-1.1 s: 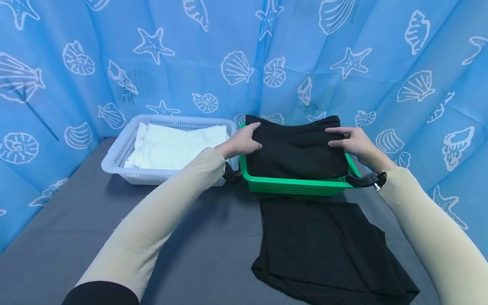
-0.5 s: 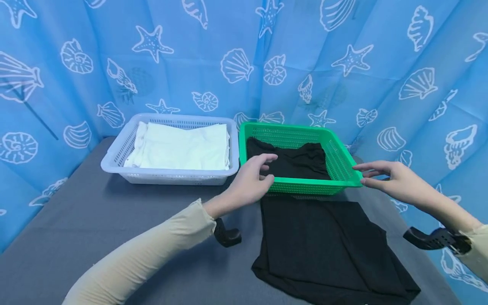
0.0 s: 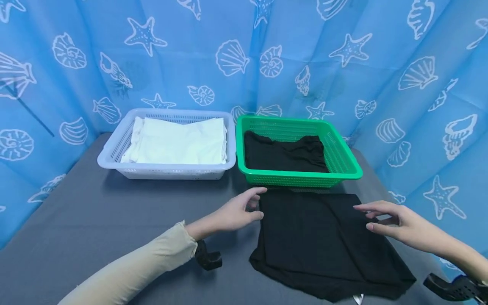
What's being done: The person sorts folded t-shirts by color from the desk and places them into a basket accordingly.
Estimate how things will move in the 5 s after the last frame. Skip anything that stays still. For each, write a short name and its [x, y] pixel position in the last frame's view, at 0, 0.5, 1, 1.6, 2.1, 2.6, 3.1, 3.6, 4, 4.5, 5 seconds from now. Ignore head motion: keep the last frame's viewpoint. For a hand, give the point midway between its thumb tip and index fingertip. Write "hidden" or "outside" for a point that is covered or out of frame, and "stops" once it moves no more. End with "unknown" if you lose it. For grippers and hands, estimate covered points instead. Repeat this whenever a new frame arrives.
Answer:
folded black t-shirt: [326, 243] [326, 243] [326, 243] [325, 240] [326, 240] [322, 237] [312, 231] [301, 220] [299, 214] [290, 188] [292, 138]
left hand: [270, 200] [272, 207] [273, 207] [288, 215] [291, 216] [286, 213] [271, 212] [262, 201] [255, 192] [245, 169] [255, 123]
right hand: [366, 215] [368, 218] [375, 217] [368, 221] [366, 225] [361, 217] [355, 210] [346, 195] [347, 186] [347, 166] [342, 121]

